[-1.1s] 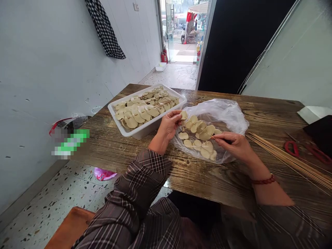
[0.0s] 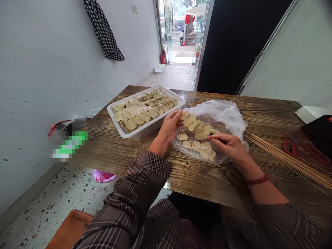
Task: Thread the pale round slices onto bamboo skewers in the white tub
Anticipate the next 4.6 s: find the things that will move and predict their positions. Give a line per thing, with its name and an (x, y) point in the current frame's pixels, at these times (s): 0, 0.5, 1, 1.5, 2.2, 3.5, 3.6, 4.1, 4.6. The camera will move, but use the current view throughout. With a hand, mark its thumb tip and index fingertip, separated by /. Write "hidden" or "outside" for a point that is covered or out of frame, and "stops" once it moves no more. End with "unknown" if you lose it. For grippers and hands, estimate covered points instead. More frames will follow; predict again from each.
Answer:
left hand: (184, 113)/(183, 113) (189, 118)/(183, 118) (190, 120)/(184, 119) (187, 114)/(187, 119) (192, 119)/(193, 118) (194, 122)/(195, 122) (196, 122)/(197, 121) (200, 125)/(199, 123) (187, 116)/(188, 117)

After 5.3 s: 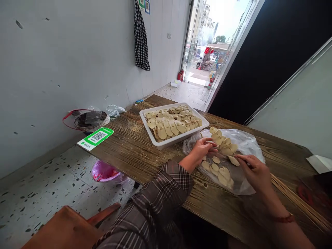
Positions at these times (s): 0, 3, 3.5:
bamboo skewer full of pale slices: (223, 142) (177, 107) hidden
right hand: (238, 159)/(233, 157) (185, 113)/(182, 111) (249, 147)/(243, 143)

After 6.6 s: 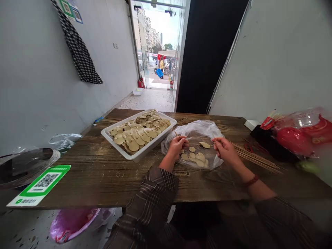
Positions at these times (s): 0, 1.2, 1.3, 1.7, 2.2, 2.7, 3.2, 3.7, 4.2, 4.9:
thin bamboo skewer: hidden (221, 153) (221, 151) (221, 152) (214, 144) (196, 145) stops
large pale oval slice: (205, 145) hidden hidden hidden (190, 139) stops
left hand: (186, 138)/(186, 139) (204, 147)/(210, 146) (205, 147)/(210, 147) (206, 145)/(209, 145) (195, 137)/(191, 138) (190, 138)/(187, 138) (190, 137)/(187, 136) (190, 137)/(188, 137) (192, 138)/(190, 138) (191, 136)/(187, 136)

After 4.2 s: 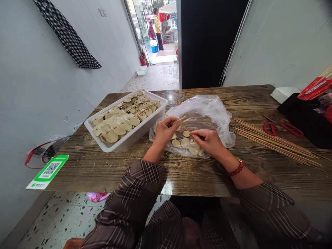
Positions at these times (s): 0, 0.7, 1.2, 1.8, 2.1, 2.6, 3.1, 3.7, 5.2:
thin bamboo skewer: (190, 132) (189, 132) (188, 133) (190, 132) (190, 132) (192, 129) (190, 131) (206, 116) (207, 114)
large pale oval slice: (179, 121) (179, 122) (180, 123) (182, 123) (183, 124) (189, 124) (182, 123) (203, 115) (205, 113)
left hand: (182, 123)/(180, 123) (179, 122)/(177, 120) (181, 123)/(179, 123) (182, 124)/(181, 123) (183, 126)/(182, 121) (188, 125)/(188, 123) (185, 122)/(183, 127) (195, 138)/(196, 139) (197, 173)/(201, 160)
right hand: (193, 136)/(188, 135) (192, 135)/(189, 136) (192, 136)/(189, 137) (193, 135)/(190, 136) (193, 135)/(190, 137) (194, 132)/(191, 134) (193, 134)/(189, 135) (207, 121)/(205, 123) (210, 120)/(206, 121)

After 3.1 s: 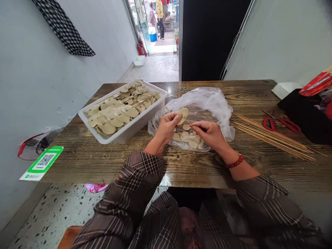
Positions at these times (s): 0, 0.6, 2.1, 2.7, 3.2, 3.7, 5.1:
thin bamboo skewer: (190, 124) (207, 109) (208, 107) (209, 109) (209, 109) (207, 109) (190, 126)
large pale oval slice: (182, 116) (204, 108) (206, 106) (205, 106) (205, 106) (204, 107) (188, 126)
pale round slice: hidden hidden (197, 118) (194, 115) (193, 114) (193, 114) (173, 110)
left hand: (185, 114)/(183, 120) (195, 132)/(195, 132) (195, 166)/(199, 153) (194, 118)/(191, 115) (191, 114)/(190, 112) (190, 116)/(192, 113) (174, 112)/(172, 109)
right hand: (193, 127)/(188, 128) (208, 114)/(205, 116) (211, 113)/(207, 114) (210, 113)/(206, 114) (210, 112)/(205, 115) (209, 114)/(204, 115) (195, 131)/(192, 132)

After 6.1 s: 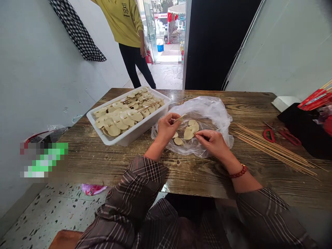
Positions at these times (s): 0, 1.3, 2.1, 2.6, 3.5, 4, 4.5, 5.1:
thin bamboo skewer: (192, 132) (191, 132) (192, 130) (191, 129) (194, 128) (212, 111) (214, 112) (207, 114)
large pale oval slice: (190, 131) (189, 132) (191, 129) (192, 126) (193, 128) (211, 113) (213, 112) (207, 116)
pale round slice: (179, 118) (180, 118) (185, 121) (183, 126) (190, 121) (211, 104) (213, 105) (206, 107)
pale oval slice: hidden hidden hidden hidden hidden (195, 125) (195, 124) (188, 123)
left hand: (181, 122)/(180, 120) (180, 120)/(177, 120) (188, 121)/(189, 122) (184, 117)/(183, 119) (194, 120)/(192, 122) (196, 124)/(196, 123) (195, 126)/(195, 127) (184, 119)/(181, 120)
right hand: (196, 136)/(193, 138) (196, 136)/(193, 138) (195, 134)/(193, 136) (195, 135)/(192, 136) (197, 131)/(196, 136) (215, 119)/(210, 121) (214, 118)/(210, 123) (210, 122)/(206, 125)

